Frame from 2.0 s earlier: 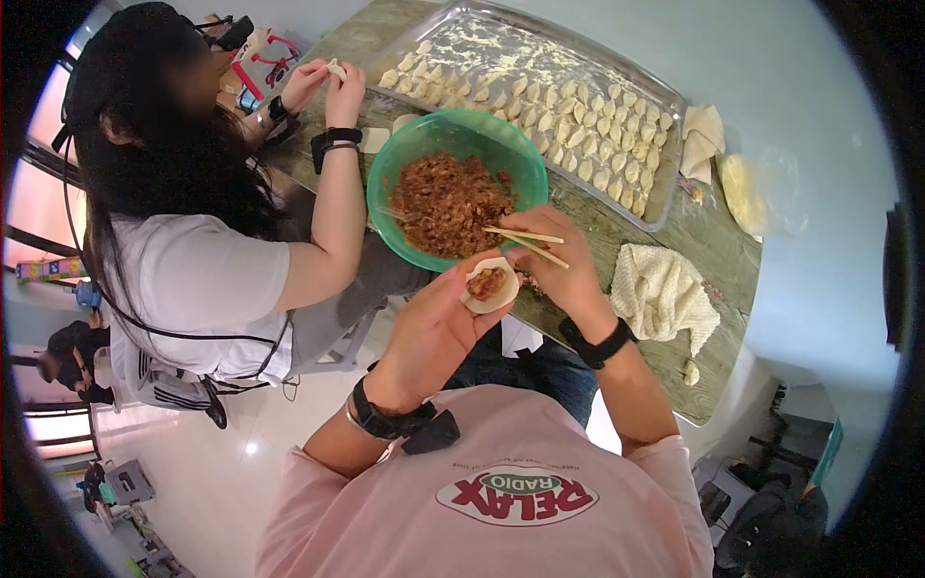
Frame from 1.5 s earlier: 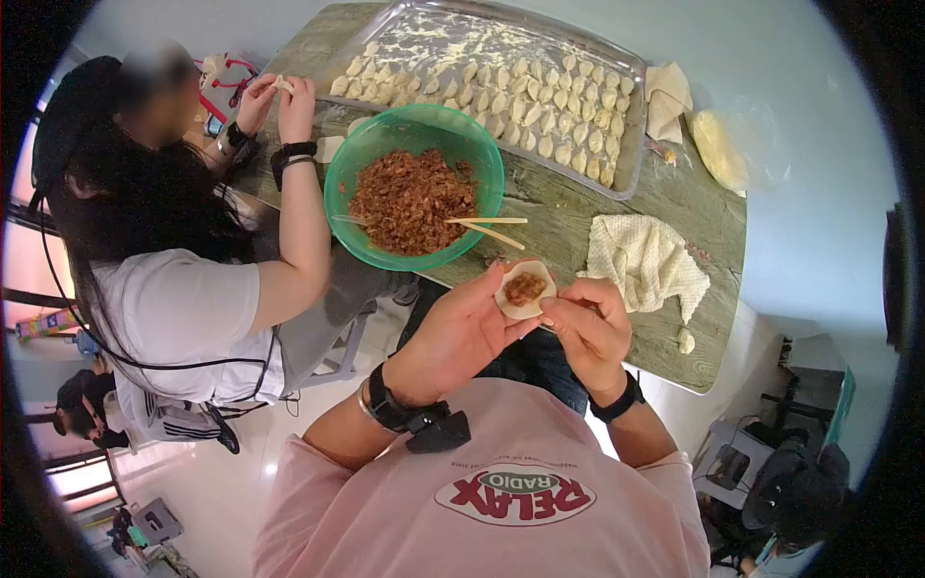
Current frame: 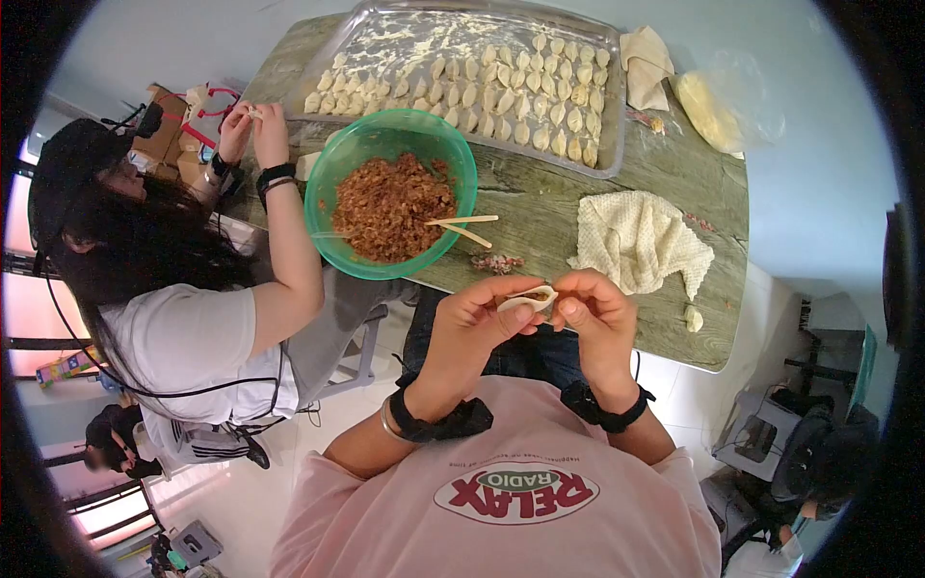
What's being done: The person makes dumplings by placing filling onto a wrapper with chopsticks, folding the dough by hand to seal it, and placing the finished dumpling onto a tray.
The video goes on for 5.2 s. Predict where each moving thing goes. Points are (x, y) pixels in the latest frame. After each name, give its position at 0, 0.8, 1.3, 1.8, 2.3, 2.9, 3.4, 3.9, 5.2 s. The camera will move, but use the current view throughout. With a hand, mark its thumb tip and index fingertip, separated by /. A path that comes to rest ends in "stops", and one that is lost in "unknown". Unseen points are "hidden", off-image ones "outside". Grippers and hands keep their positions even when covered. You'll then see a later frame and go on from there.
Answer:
dumpling wrapper with filling: (528, 301) (527, 309) (530, 318) (541, 308) (544, 314) (538, 316) (541, 314) (533, 310) (532, 315)
left hand: (529, 309)/(534, 282) (535, 322)/(538, 290) (540, 333)/(535, 291) (524, 320)/(521, 294) (518, 322)/(514, 309) (522, 321)/(518, 303) (523, 326)/(525, 309) (521, 316)/(516, 297) (521, 324)/(515, 310)
right hand: (563, 297)/(560, 295) (557, 306)/(559, 300) (555, 313)/(558, 306) (574, 301)/(563, 298) (573, 306)/(563, 303) (561, 314)/(557, 307) (561, 311)/(556, 303) (555, 312)/(554, 305) (546, 321)/(548, 307)

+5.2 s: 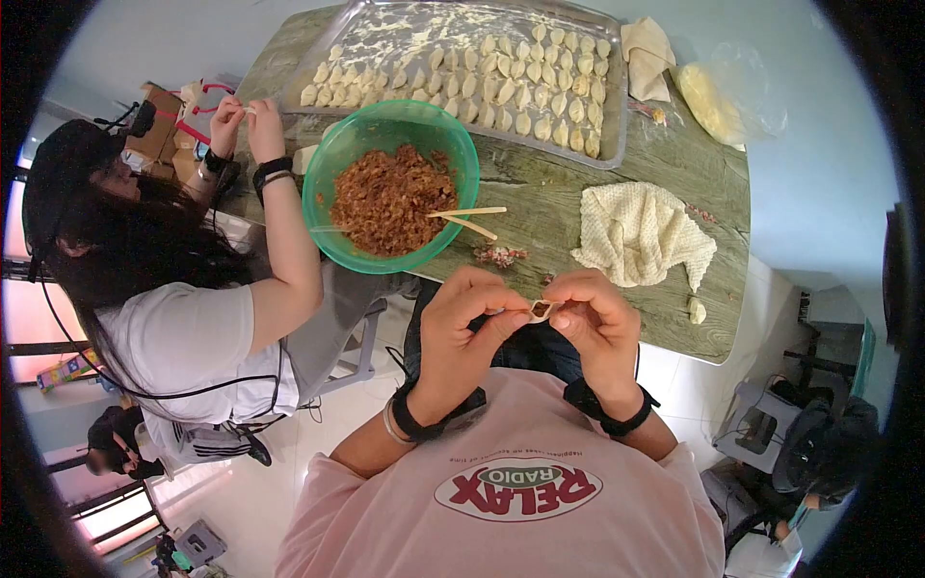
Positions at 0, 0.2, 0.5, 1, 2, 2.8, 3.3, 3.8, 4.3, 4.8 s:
left hand: (527, 318)/(522, 304) (528, 321)/(521, 310) (536, 328)/(528, 308) (524, 318)/(521, 306) (539, 331)/(535, 247) (507, 283)/(541, 261) (506, 277)/(536, 276) (516, 267)/(558, 269) (528, 279)/(565, 291) (541, 297)/(565, 256)
right hand: (554, 315)/(554, 301) (550, 316)/(551, 296) (551, 314)/(556, 308) (549, 317)/(548, 300) (551, 312)/(547, 280) (548, 304)/(538, 293) (549, 297)/(549, 285) (560, 266)/(523, 275) (544, 283)/(520, 282) (601, 263)/(538, 249)

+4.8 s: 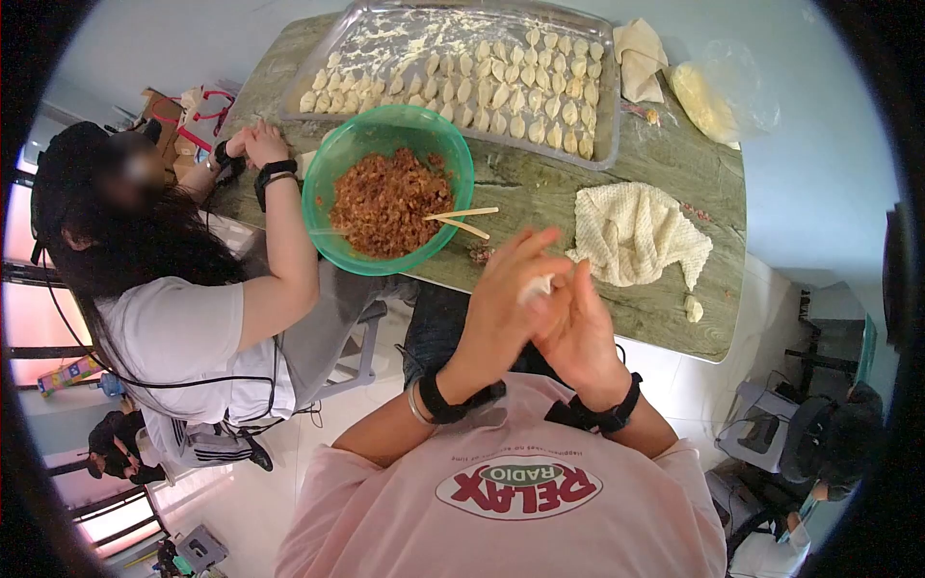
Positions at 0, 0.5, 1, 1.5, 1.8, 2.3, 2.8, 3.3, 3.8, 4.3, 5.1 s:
dumpling wrapper with filling: (538, 289) (548, 291) (579, 240) outside outside (580, 21) (545, 25) (546, 24) (587, 35) (591, 36) (599, 38)
left hand: (533, 291)/(557, 253) (557, 318)/(548, 259) (529, 297)/(518, 252) (515, 276)/(516, 263) (509, 275)/(514, 265) (508, 278)/(514, 258) (305, 138)/(315, 114) (256, 126)/(265, 104) (500, 276)/(509, 251) stops
right hand: (593, 260)/(531, 247) (580, 253)/(541, 246) (578, 230)/(562, 210) outside outside (572, 15)/(572, 13) (544, 27)/(543, 20) (549, 24)/(547, 20) (588, 20)/(590, 24) (591, 20)/(597, 23) (602, 31)/(607, 31)

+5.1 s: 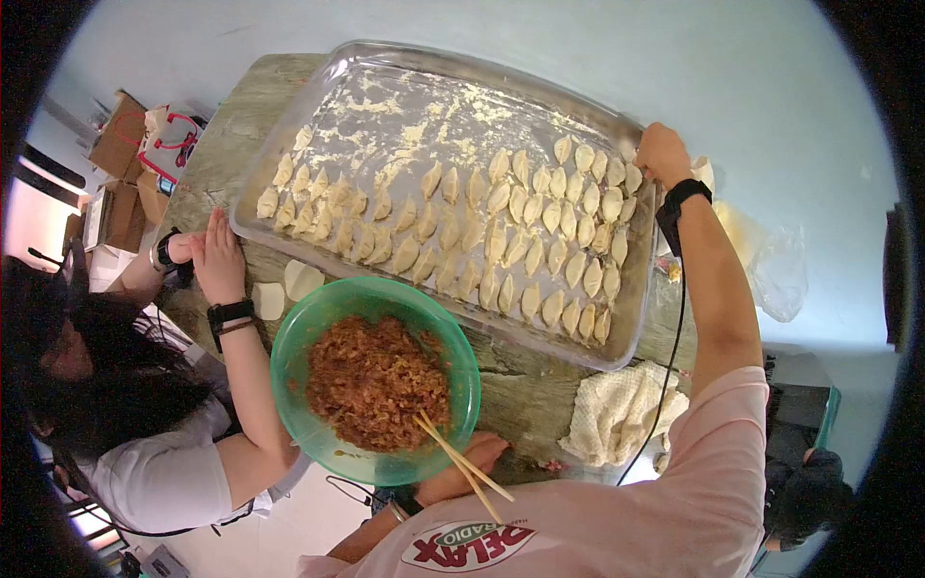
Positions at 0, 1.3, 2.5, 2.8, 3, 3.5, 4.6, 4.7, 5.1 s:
cream knitted cloth: (622, 413) (622, 413) (622, 413) (642, 401) (686, 395) (688, 408) (640, 479) stops
round dumpling wrapper: hidden hidden hidden (619, 453) (619, 453) (616, 446) (540, 483) (512, 496) (460, 509)
left hand: (493, 460)/(503, 444) (494, 454)/(504, 441) (499, 454)/(504, 446) (535, 475)/(541, 464) (594, 476)/(601, 460) (612, 442)/(613, 425) (521, 482)/(540, 467) (501, 491)/(523, 476) (443, 505)/(467, 488)
right hand: (645, 150)/(650, 148) (634, 140)/(634, 137) (641, 465)/(648, 447) (678, 423)/(683, 412) (713, 420)/(712, 410) (695, 437)/(699, 422) (636, 484)/(643, 473) (603, 491)/(609, 476) (448, 493)/(443, 473)

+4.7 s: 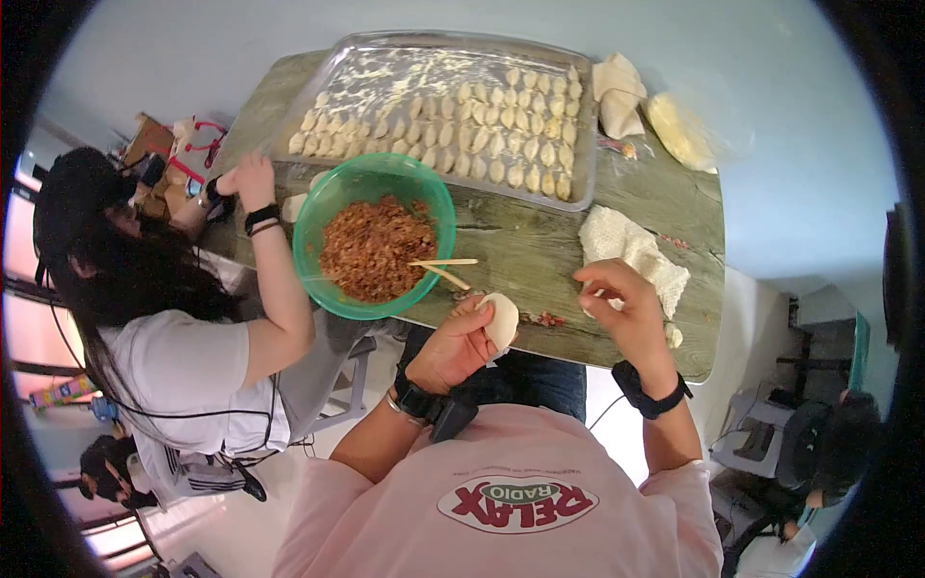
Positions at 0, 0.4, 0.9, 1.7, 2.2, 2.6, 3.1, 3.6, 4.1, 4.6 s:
wooden chopsticks: (444, 269) (434, 264) (455, 218) (465, 231) (472, 220) (477, 220) (475, 310) (522, 302) (547, 299) (560, 321)
round dumpling wrapper: (497, 321) (447, 333) (421, 337) (401, 338) (399, 324) (384, 308) (394, 291) (429, 318) (446, 330) (456, 333)
left hand: (482, 305)/(503, 296) (427, 318)/(451, 308) (403, 321)/(425, 310) (382, 330)/(398, 313) (372, 317)/(395, 300) (352, 302)/(378, 282) (347, 281)/(384, 256) (382, 301)/(432, 284) (402, 313)/(454, 297) unknown
right hand: (586, 303)/(582, 275) (424, 282)/(418, 258) (438, 209)/(441, 209) (472, 213)/(461, 223) (496, 203)/(481, 211) (506, 203)/(488, 213) (490, 339)/(488, 316) (580, 285)/(553, 298) (606, 271)/(580, 286) (612, 279)/(593, 302)

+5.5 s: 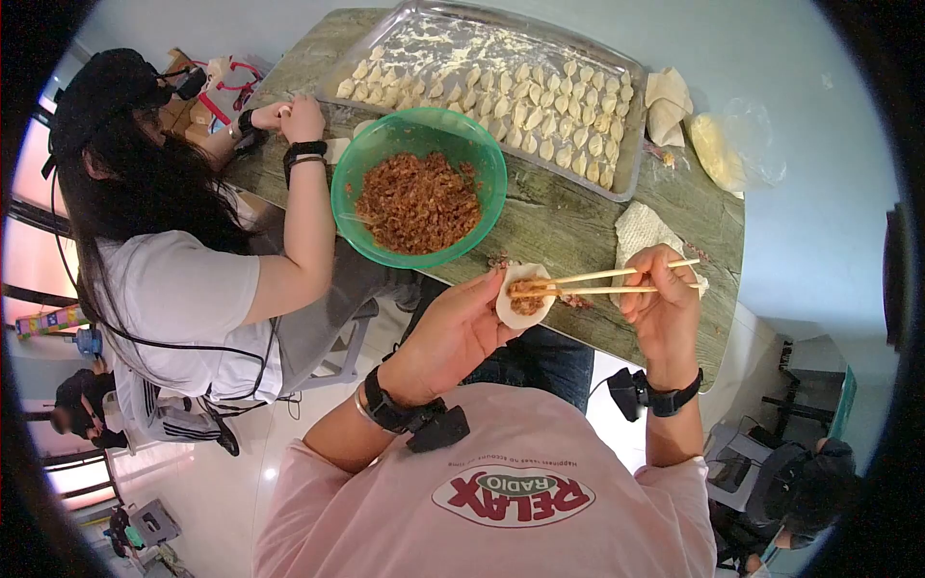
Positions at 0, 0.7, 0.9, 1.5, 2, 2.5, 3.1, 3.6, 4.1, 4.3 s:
wooden chopsticks: (604, 282) (605, 276) (601, 275) (546, 200) (505, 212) stops
round dumpling wrapper: (525, 296) (517, 290) (514, 287) (463, 273) (488, 280) (557, 290) (558, 304) stops
left hand: (493, 268)/(533, 271) (489, 263)/(534, 267) (488, 264)/(531, 264) (443, 268)/(474, 248) (486, 296)/(495, 254) (560, 299)/(563, 272) (569, 314)/(570, 289) (559, 308)/(562, 285) (566, 317)/(563, 287) (561, 318)/(559, 286)
right hand: (664, 252)/(642, 271) (663, 245)/(646, 264) (656, 245)/(640, 262) (586, 177)/(559, 191) (529, 263)/(537, 233) (575, 311)/(578, 279) (581, 312)/(585, 305) (581, 306)/(587, 306) (577, 308)/(579, 295) (583, 303)/(580, 296)

